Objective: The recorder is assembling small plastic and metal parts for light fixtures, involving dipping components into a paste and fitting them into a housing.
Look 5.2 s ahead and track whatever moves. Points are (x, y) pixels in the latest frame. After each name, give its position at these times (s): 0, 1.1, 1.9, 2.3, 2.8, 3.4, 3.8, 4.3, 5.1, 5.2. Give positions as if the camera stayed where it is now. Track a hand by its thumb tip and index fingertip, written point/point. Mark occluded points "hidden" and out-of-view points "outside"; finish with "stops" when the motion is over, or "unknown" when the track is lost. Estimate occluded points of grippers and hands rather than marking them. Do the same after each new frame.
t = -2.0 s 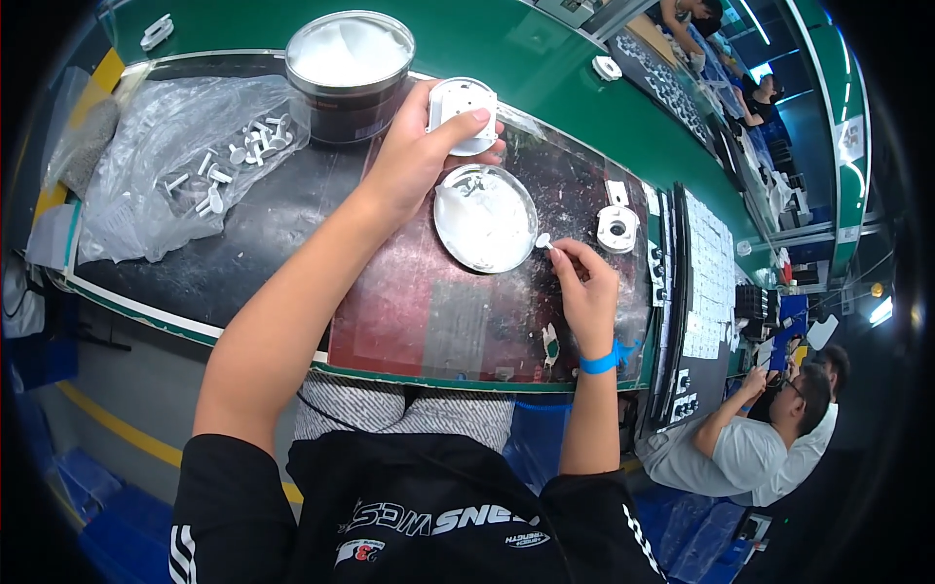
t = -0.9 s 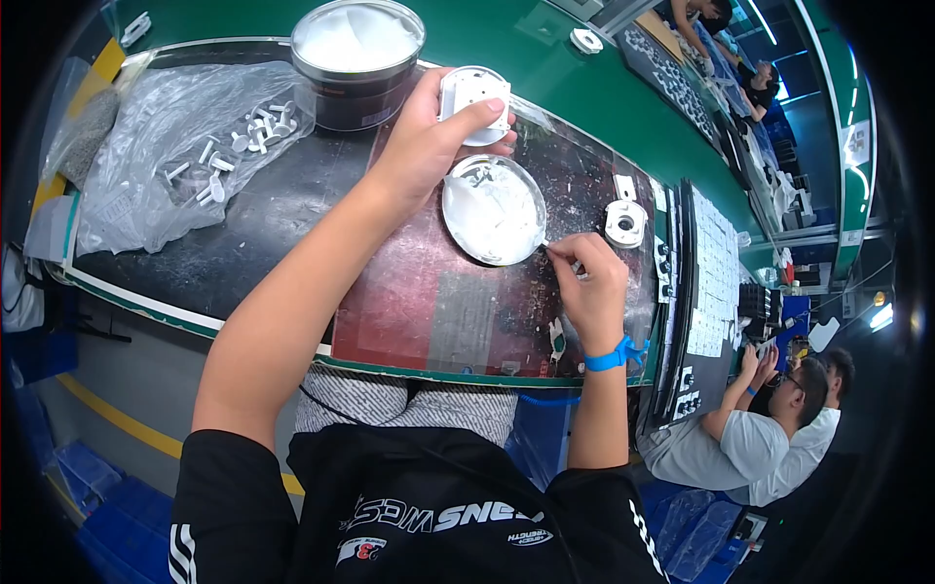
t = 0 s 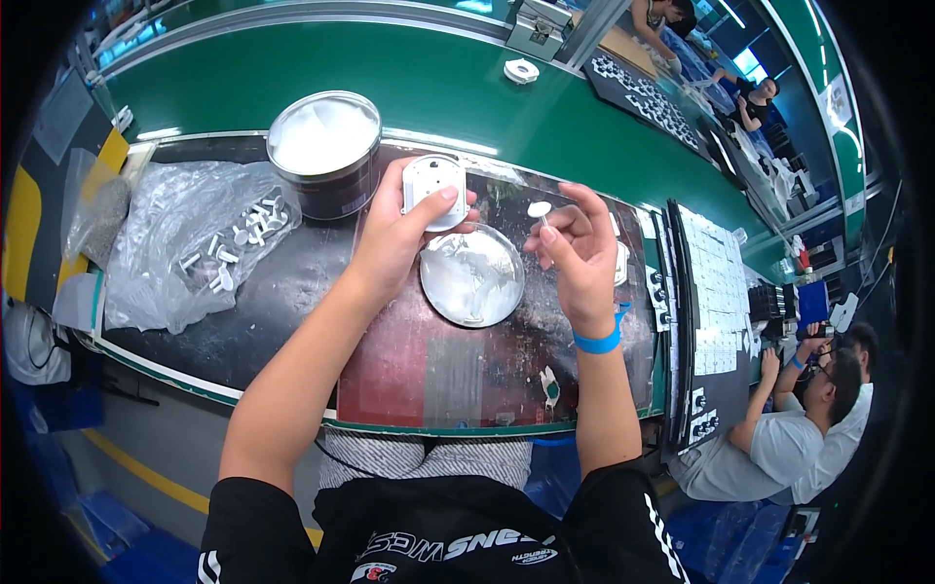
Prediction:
white plastic housing with metal plate: (434, 191) hidden (510, 266) (527, 247) (523, 132) (494, 108) stops
white flat-headed plastic pin: (539, 210) (536, 227) (536, 241) (504, 221) (503, 110) (370, 82) stops
white round plastic housing: (520, 70) (520, 70) (520, 70) (520, 70) (520, 70) (420, 29) (385, 42) (665, 101) (781, 339) (773, 335)
square LED board with black lens: (660, 318) (660, 318) (660, 318) (660, 318) (660, 318) (660, 318) (660, 318) (660, 318) (652, 281) (598, 269)
right hand: (547, 232)/(552, 197) (538, 240)/(538, 218) (533, 256)/(540, 231) (550, 246)/(561, 200) (558, 228)/(574, 196) (555, 240)/(565, 213) (536, 250)/(552, 217) (646, 228)/(661, 213) (652, 300)/(686, 268) (606, 286)/(640, 239)

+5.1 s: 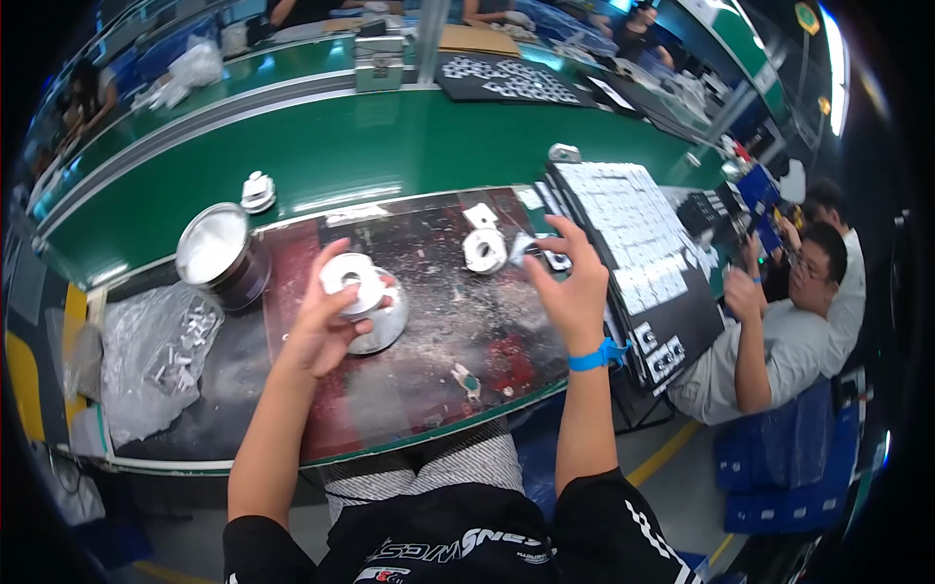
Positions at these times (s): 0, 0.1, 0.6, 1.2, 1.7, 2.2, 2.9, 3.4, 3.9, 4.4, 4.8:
white round plastic housing: (351, 282) (336, 286) (264, 278) (275, 267) (264, 279) (240, 263) (316, 322) (316, 318) (332, 365) (293, 337) (328, 317)
square LED board with black lens: (523, 250) (448, 264) (363, 281) (413, 259) (404, 268) (401, 267) (385, 267) (396, 281) (391, 301) (381, 306) (413, 246)
left hand: (352, 287)/(346, 244) (360, 289)/(345, 247) (354, 286)/(319, 247) (322, 265)/(337, 243) (348, 278)/(360, 272) (357, 295)/(327, 237) (373, 294)/(370, 263) (363, 305)/(396, 304) (365, 304)/(396, 315) (318, 296)/(344, 297) (324, 295)/(348, 303)
right hand: (532, 266)/(551, 222) (465, 274)/(471, 221) (373, 309)/(376, 230) (432, 257)/(429, 200) (426, 273)/(410, 215) (415, 280)/(418, 213) (403, 269)/(409, 225) (401, 310)/(443, 228) (400, 347)/(450, 242) (383, 348)/(432, 264) (434, 253)/(437, 218)

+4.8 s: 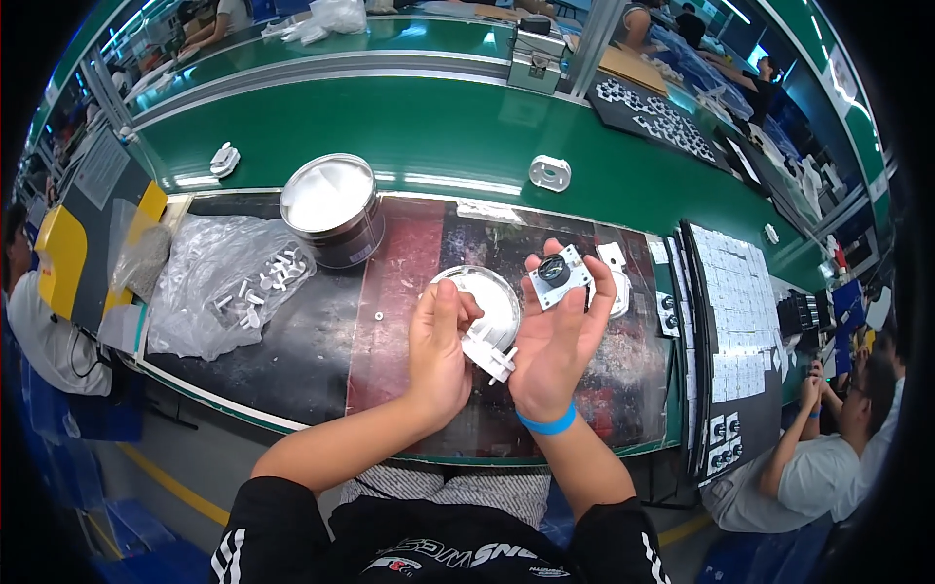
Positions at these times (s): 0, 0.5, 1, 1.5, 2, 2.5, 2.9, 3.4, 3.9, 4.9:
white round plastic housing: (488, 352) (509, 342) (458, 284) (468, 284) (466, 280) (475, 287) (447, 260) (425, 243) (429, 231) (435, 238)
square LED board with black lens: (560, 276) (594, 261) (501, 282) (482, 290) (473, 283) (476, 290) (449, 261) (427, 244) (432, 232) (437, 239)
white round plastic housing: (549, 172) (549, 172) (549, 172) (549, 172) (549, 172) (549, 172) (549, 172) (392, 170) (487, 248) (487, 248)
left hand: (441, 291)/(462, 306) (531, 367)/(500, 303) (426, 246)/(477, 251) (447, 257)/(481, 246) (446, 256)/(470, 242) (450, 259)/(477, 245) (449, 251)/(463, 231) (419, 234)/(432, 210) (424, 222)/(427, 205) (437, 230)/(436, 209)
right hand: (583, 293)/(590, 254) (625, 274)/(600, 237) (497, 310)/(539, 264) (481, 314)/(490, 284) (481, 310)/(475, 284) (481, 318)/(493, 273) (465, 158)/(491, 120) (429, 160)/(436, 118) (444, 181)/(436, 154) (273, 319)/(267, 313)

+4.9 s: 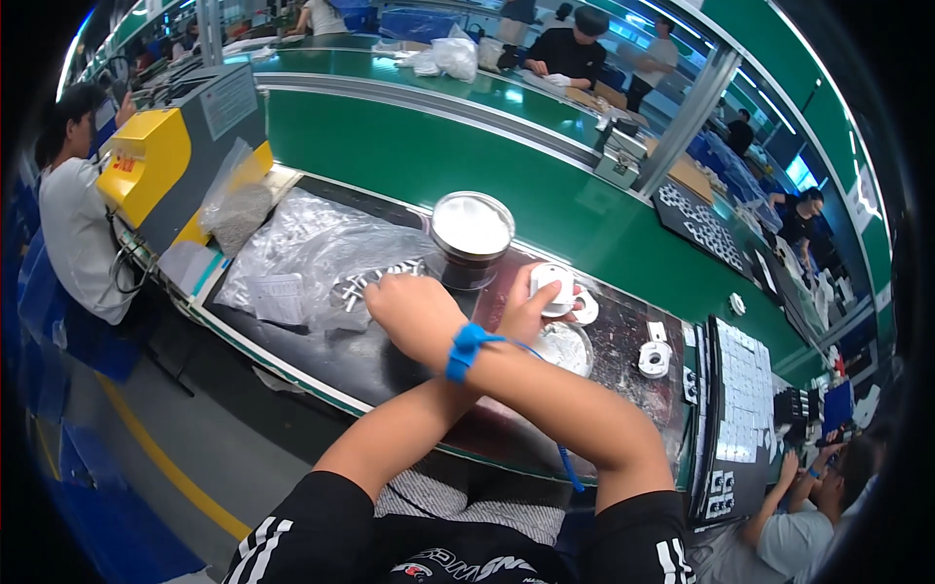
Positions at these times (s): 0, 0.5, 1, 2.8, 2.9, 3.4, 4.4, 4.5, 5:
white round plastic housing: (551, 288) (538, 288) (536, 284) (551, 331) (555, 335) (562, 350) stops
square LED board with black lens: (552, 289) (551, 290) (550, 288) (570, 327) (575, 330) (579, 341) stops
white flat-headed plastic pin: hidden (554, 415) (573, 398) (611, 307) (617, 312) (607, 323) (605, 323) (605, 325) (581, 336)
left hand: (558, 282)/(554, 266) (553, 281)/(550, 266) (553, 278)/(551, 270) (580, 320)/(580, 304) (585, 325)/(585, 307) (590, 340)/(588, 317) (593, 345)/(588, 331) (594, 345)/(588, 333) (586, 346)/(583, 331)
right hand: (396, 314)/(390, 307) (573, 424)/(575, 414) (589, 403)/(592, 396) (624, 316)/(627, 294) (626, 319)/(629, 298) (611, 329)/(619, 311) (608, 329)/(613, 314) (608, 333)/(614, 316) (605, 340)/(600, 319)

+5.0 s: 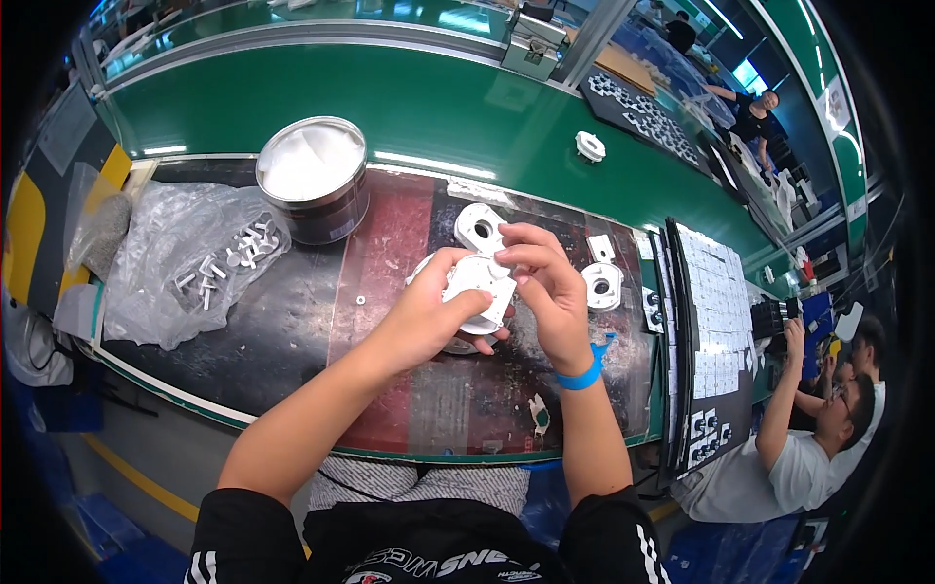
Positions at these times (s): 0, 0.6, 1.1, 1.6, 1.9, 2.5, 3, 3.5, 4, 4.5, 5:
white round plastic housing: (479, 293) (443, 137) (327, 116) stops
square LED board with black lens: (481, 295) (466, 138) hidden hidden hidden hidden hidden hidden hidden hidden hidden
white flat-headed plastic pin: (500, 266) (452, 119) hidden hidden hidden (338, 103) stops
white round plastic housing: (589, 146) (589, 146) (589, 146) (587, 128) (646, 143) (534, 292) (534, 315) (462, 285) (428, 259) (483, 286) (481, 290)
square LED board with black lens: (654, 320) (654, 320) (654, 320) (654, 320) (654, 320) (654, 320) (656, 319) (522, 301) (490, 267) (498, 292) (486, 292)
left hand: (490, 293)/(488, 268) (481, 137)/(466, 136) (482, 104)/(523, 98) (522, 133)/(543, 110) (526, 97)/(521, 93) (390, 219)/(447, 210) (432, 247)/(470, 230) (494, 297)/(475, 221) (466, 276)/(449, 217) (464, 250)/(479, 236) (457, 254)/(484, 250)
right hand: (520, 279)/(507, 252) (540, 245)/(541, 228) (515, 248)/(523, 227) (511, 250)/(521, 232) (530, 236)/(537, 227) (613, 278)/(614, 271) (649, 330)/(677, 312) (545, 332)/(572, 275) (479, 300)/(513, 238) (503, 314)/(512, 269) (487, 319)/(486, 286)

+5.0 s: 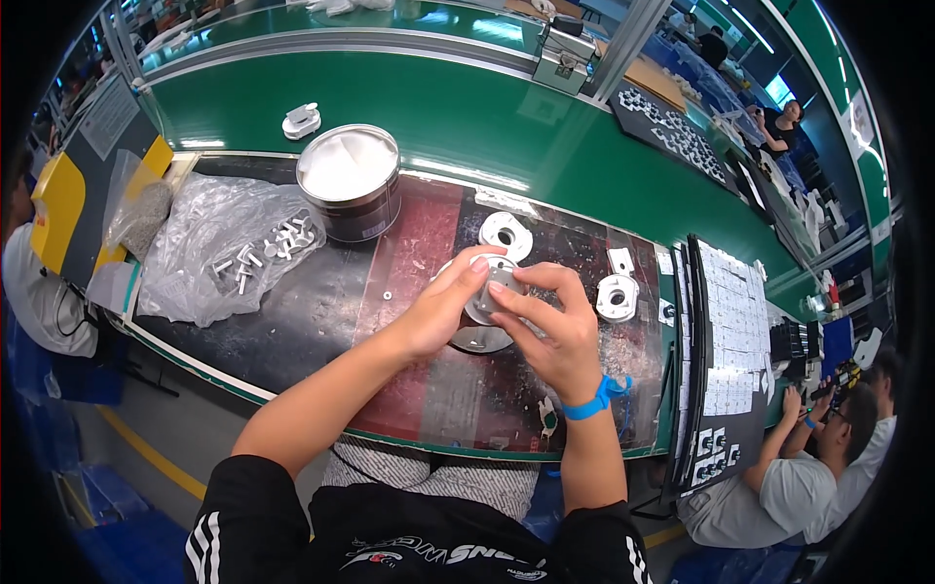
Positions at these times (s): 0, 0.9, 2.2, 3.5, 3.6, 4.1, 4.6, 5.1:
white round plastic housing: (491, 288) (490, 277) (449, 216) (436, 230) (434, 228) (428, 225) (431, 227) (437, 229)
square LED board with black lens: (501, 293) (496, 277) (455, 216) (436, 229) (435, 227) (432, 223) (435, 225) (441, 229)
white flat-headed plastic pin: hidden hidden hidden (552, 282) (551, 276) (486, 306) (482, 310) (523, 286)
left hand: (476, 257)/(504, 255) (483, 253)/(504, 247) (455, 207)/(450, 195) (434, 219)/(440, 207) (433, 216)/(439, 205) (430, 211)/(434, 202) (433, 212)/(437, 203) (443, 218)/(444, 206)
right hand: (502, 319)/(501, 287) (517, 300)/(544, 247) (283, 263)/(278, 253) (564, 290)/(565, 282) (561, 286)/(564, 278) (507, 315)/(505, 302) (500, 317)/(500, 302) (527, 300)/(531, 267)

